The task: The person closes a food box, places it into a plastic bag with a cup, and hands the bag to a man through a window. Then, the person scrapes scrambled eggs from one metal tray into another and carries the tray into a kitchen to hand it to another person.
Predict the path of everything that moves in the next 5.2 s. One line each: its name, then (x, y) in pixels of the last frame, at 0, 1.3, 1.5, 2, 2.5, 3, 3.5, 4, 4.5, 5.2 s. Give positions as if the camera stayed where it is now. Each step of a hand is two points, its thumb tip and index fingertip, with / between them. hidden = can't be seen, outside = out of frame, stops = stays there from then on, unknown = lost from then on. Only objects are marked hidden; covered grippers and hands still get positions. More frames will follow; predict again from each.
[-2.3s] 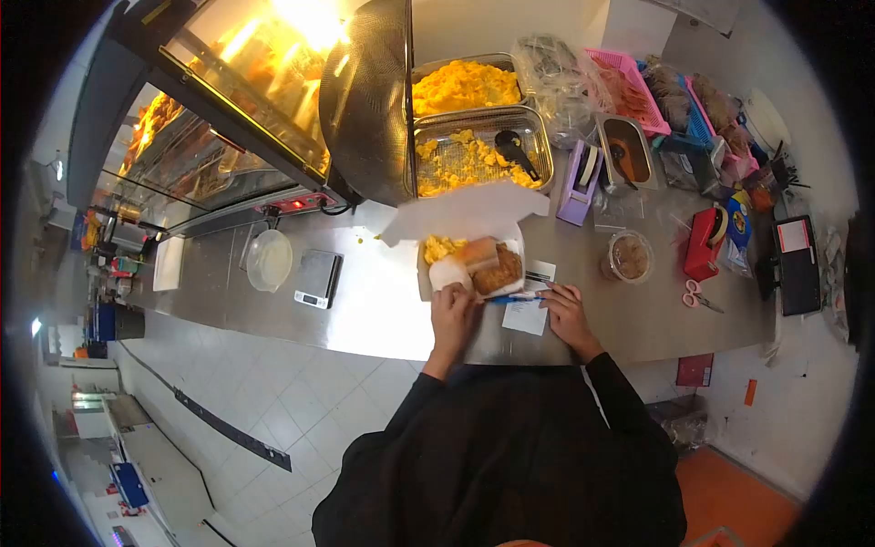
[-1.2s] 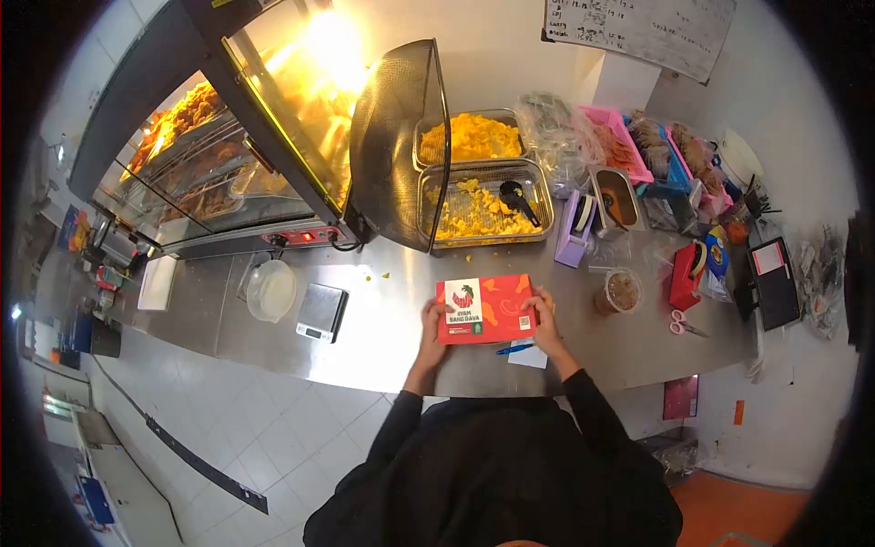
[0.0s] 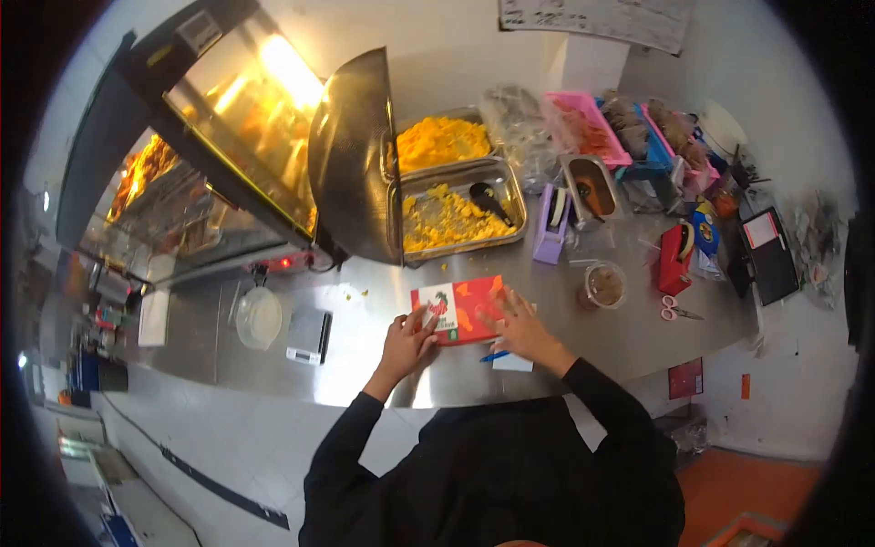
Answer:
red cardboard food box: (459, 310) (464, 309) (464, 308) (479, 310) (479, 310) (455, 310) (467, 308) (529, 307) (678, 346) (710, 297)
white paper receipt: (514, 353) (514, 353) (514, 349) (568, 269) (596, 308) (475, 309) (478, 308) (516, 307) (673, 357) (710, 299)
lidded plastic cup of brown drink: (602, 286) (602, 286) (602, 286) (602, 286) (602, 286) (602, 286) (602, 286) (623, 301) (736, 298) (731, 273)
left hand: (433, 335)/(434, 317) (455, 336)/(431, 327) (464, 343)/(451, 323) (549, 233)/(546, 231) (548, 262)/(550, 267) (452, 319)/(450, 285) (461, 324)/(462, 267) (514, 335)/(516, 270) (662, 361)/(686, 337) (709, 320)/(712, 275)
right hand: (496, 335)/(482, 311) (481, 342)/(479, 332) (504, 328)/(502, 318) (571, 283)/(576, 281) (609, 297)/(626, 283) (486, 302)/(483, 287) (533, 315)/(556, 302) (610, 300)/(656, 300) (730, 297)/(756, 298) (776, 341)/(782, 342)

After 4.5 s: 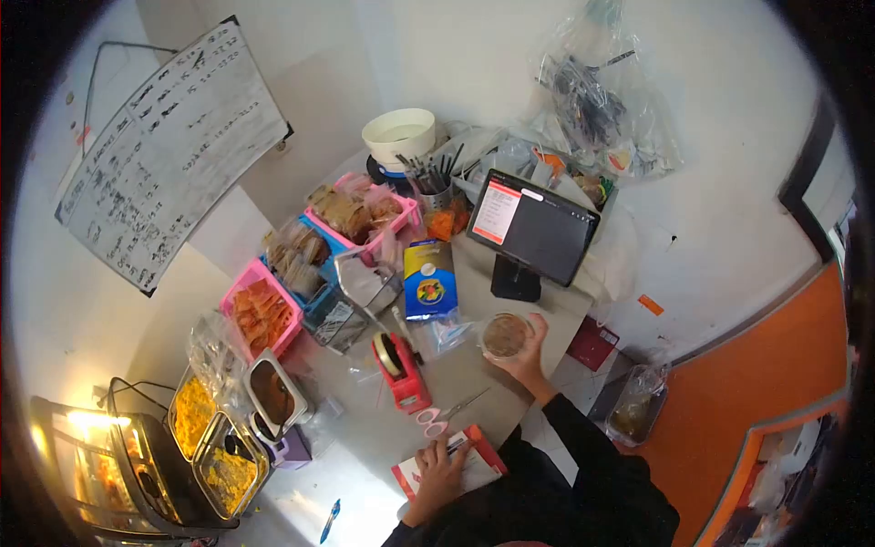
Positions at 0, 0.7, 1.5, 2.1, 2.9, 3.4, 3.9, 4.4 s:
red cardboard food box: (450, 468) (450, 392) (424, 408) stops
white paper receipt: (468, 465) (460, 385) (435, 399) stops
lidded plastic cup of brown drink: (506, 336) (480, 313) stops
large clear plastic bag: hidden hidden (607, 259) (612, 253) (682, 183) (648, 233) (566, 354) (514, 421)
left hand: (462, 473)/(463, 442) (479, 403)/(438, 363) (625, 297)/(609, 264) (620, 270)/(620, 253) (648, 248)/(638, 230) (564, 298)/(590, 229) (514, 394)/(515, 402) (425, 456)/(430, 471)
right hand: (488, 354)/(530, 315) (617, 303)/(628, 293) (624, 255)/(617, 251) (637, 257)/(634, 258) (697, 136)/(696, 141) (693, 145)/(699, 127) (618, 317)/(619, 303) (613, 330)/(614, 338)

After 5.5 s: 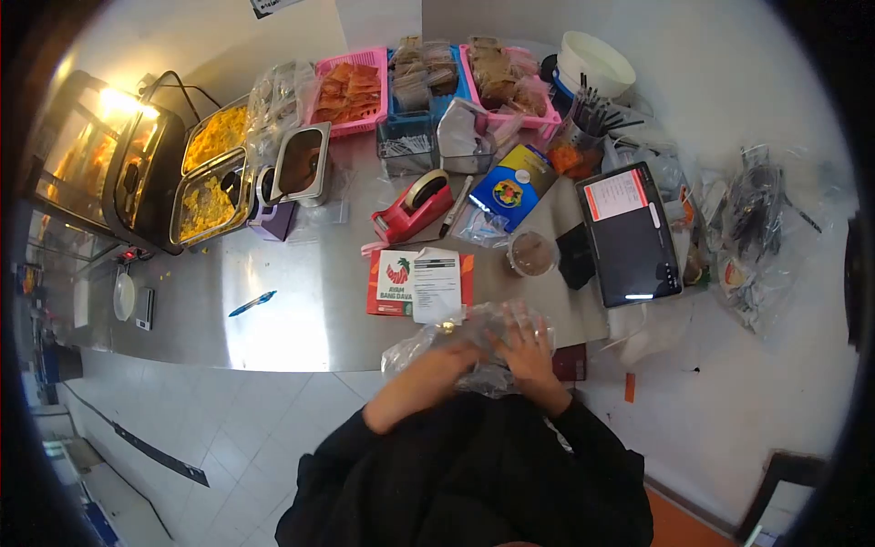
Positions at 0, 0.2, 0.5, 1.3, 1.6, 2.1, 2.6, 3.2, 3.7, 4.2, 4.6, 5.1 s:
red cardboard food box: (420, 283) (420, 283) (420, 283) (420, 283) (420, 283) (420, 283) (420, 283) (420, 283) (402, 272) (359, 299) (478, 338) (398, 305)
white paper receipt: (436, 284) (436, 284) (436, 284) (436, 284) (436, 284) (436, 284) (436, 284) (436, 284) (430, 270) (367, 299) (450, 353) (449, 329)
large clear plastic bag: (468, 349) (515, 339) (523, 313) (503, 318) (504, 316) (501, 316) (498, 326) (510, 328) (512, 325) (496, 332) (407, 316) (412, 321)
black wrapped straw: hidden hidden hidden (632, 113) (660, 104) (488, 315) (500, 318) (518, 321) (527, 321) (537, 322) hidden hidden
thin disposable plastic glove: hidden hidden hidden hidden hidden hidden (447, 141) (459, 87) hidden hidden hidden hidden
left hand: (464, 377)/(481, 359) (473, 373)/(480, 363) (492, 364)/(501, 345) (477, 360)/(503, 325) (483, 359)/(506, 318) (471, 341)/(474, 323) (470, 349)/(469, 349) (482, 346)/(496, 329) (426, 302)/(437, 248) (387, 326)/(367, 265) (454, 381)/(453, 322) (442, 339)/(458, 308)
right hand: (511, 346)/(497, 327) (567, 327)/(569, 304) (514, 336)/(508, 327) (637, 124)/(664, 112) (683, 113)/(679, 113) (496, 333)/(491, 321) (444, 126)/(439, 124) (487, 87)/(485, 92) (509, 353)/(508, 348) (552, 334)/(549, 321) (517, 288)/(488, 271) (444, 432)/(442, 392)

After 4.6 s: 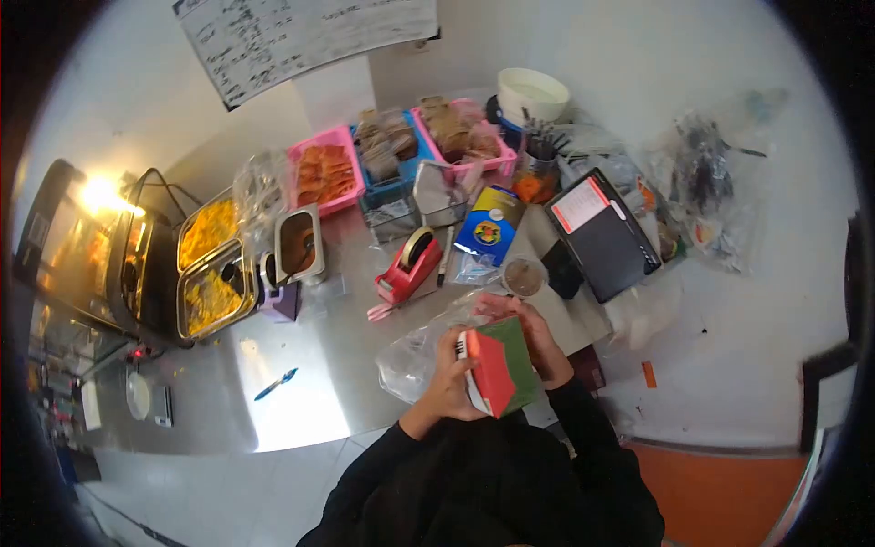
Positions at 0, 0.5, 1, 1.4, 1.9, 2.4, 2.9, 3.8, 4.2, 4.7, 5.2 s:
red cardboard food box: (495, 366) (413, 361) (448, 355) (432, 343) stops
white paper receipt: (473, 387) (468, 365) (463, 341) (432, 335) stops
large clear plastic bag: (431, 356) (433, 354) (459, 324) (449, 344) (433, 327) stops
small clear plastic bag: hidden hidden hidden hidden (642, 211) (644, 191) (670, 207) (510, 357) (489, 357) (554, 394) (590, 431)
left hand: (486, 403)/(472, 350) (463, 374)/(470, 343) (384, 439)/(393, 410) (443, 295)/(443, 273) (610, 220)/(618, 200) (644, 203)/(642, 182) (633, 234)/(634, 230) (497, 353)/(493, 355) (476, 353)/(471, 357) (559, 390)/(545, 392) (585, 420)/(590, 414)
right hand: (518, 301)/(491, 296) (500, 407)/(489, 376) (498, 230)/(495, 187) (474, 287)/(481, 196) (643, 211)/(636, 210) (644, 200)/(639, 194) (705, 162)/(701, 150) (558, 251)/(565, 234) (510, 346)/(513, 334) (566, 391)/(572, 384) (603, 440)/(610, 441)

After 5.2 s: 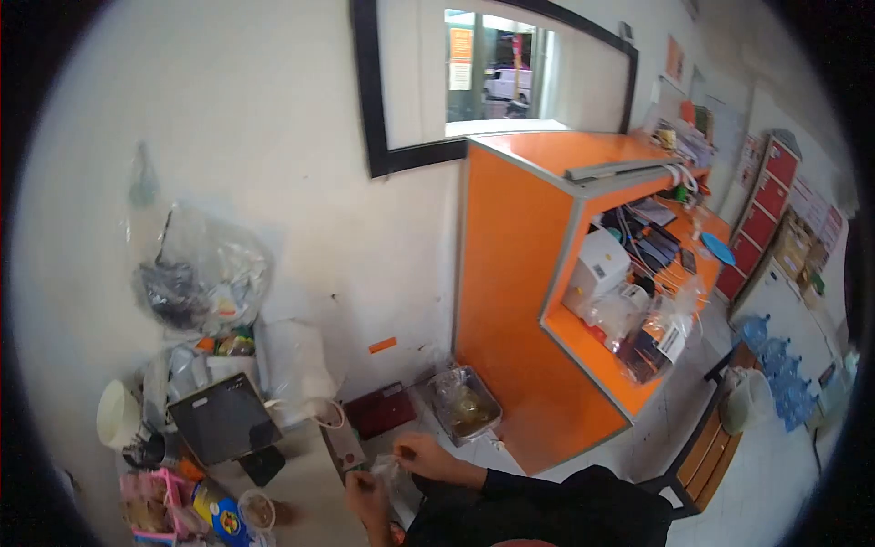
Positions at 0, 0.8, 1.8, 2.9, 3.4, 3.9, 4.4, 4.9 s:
lidded plastic cup of brown drink: (260, 510) (260, 510) (260, 510) (260, 510) (256, 503) (311, 514) (310, 523) (303, 514)
small clear plastic bag: (387, 475) (416, 446) (290, 504) (348, 522) (318, 510) (297, 515) (286, 518) (274, 497)
left hand: (377, 478)/(369, 476) (409, 465)/(400, 466) (311, 534)/(305, 532) (345, 522)/(310, 511) (258, 498)/(235, 503) (323, 511)/(287, 511) (321, 536)/(296, 517) outside
right hand: (396, 461)/(397, 452) (432, 446)/(439, 445) (323, 488)/(320, 483) (344, 505)/(335, 501) (310, 496)/(308, 488) (286, 491)/(287, 489) (271, 518)/(249, 511) (257, 478)/(243, 474)

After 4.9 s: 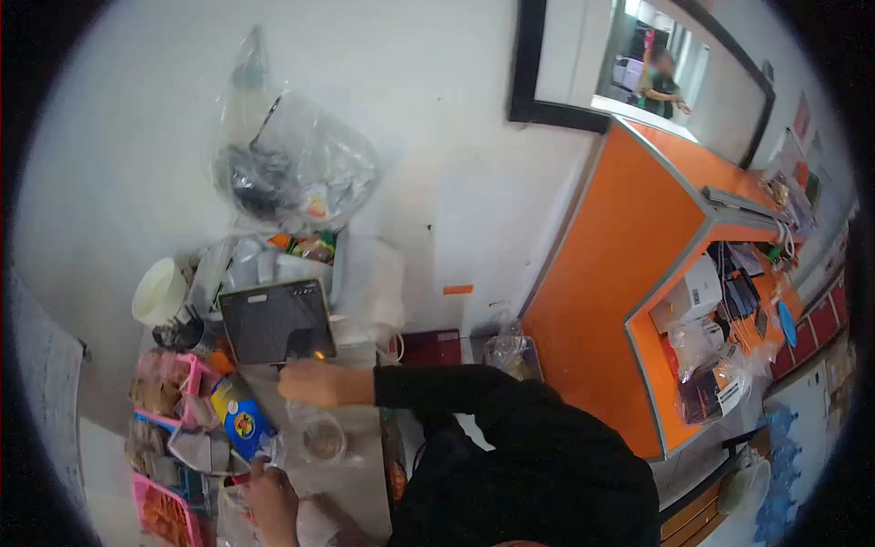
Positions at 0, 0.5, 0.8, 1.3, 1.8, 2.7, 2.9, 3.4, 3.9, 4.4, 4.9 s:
red cardboard food box: (298, 526) (298, 526) (298, 526) (298, 526) (298, 526) (298, 526) (298, 526) (298, 526) (298, 526) outside outside
large clear plastic bag: (280, 517) (280, 517) (280, 517) (280, 517) (280, 517) (280, 517) (280, 517) (280, 517) (280, 517) (279, 544) (280, 546)
small clear plastic bag: (314, 427) (302, 432) (297, 437) (306, 443) (315, 440) (318, 446) (316, 449) stops
left hand: (282, 482)/(282, 477) (293, 443)/(292, 438) (289, 428)/(280, 421) (295, 440)/(292, 438) (305, 444)/(297, 435) (305, 460)/(297, 457) (306, 454)/(304, 457) (326, 472)/(325, 473) outside outside outside
right hand: (301, 401)/(288, 393) (299, 418)/(286, 396) (293, 433)/(275, 411) (300, 424)/(287, 406) (306, 417)/(301, 421) (305, 424)/(305, 425) (301, 422)/(293, 423) (292, 400)/(283, 390) (287, 503)/(219, 493) (187, 509)/(190, 512) (211, 500)/(204, 494)

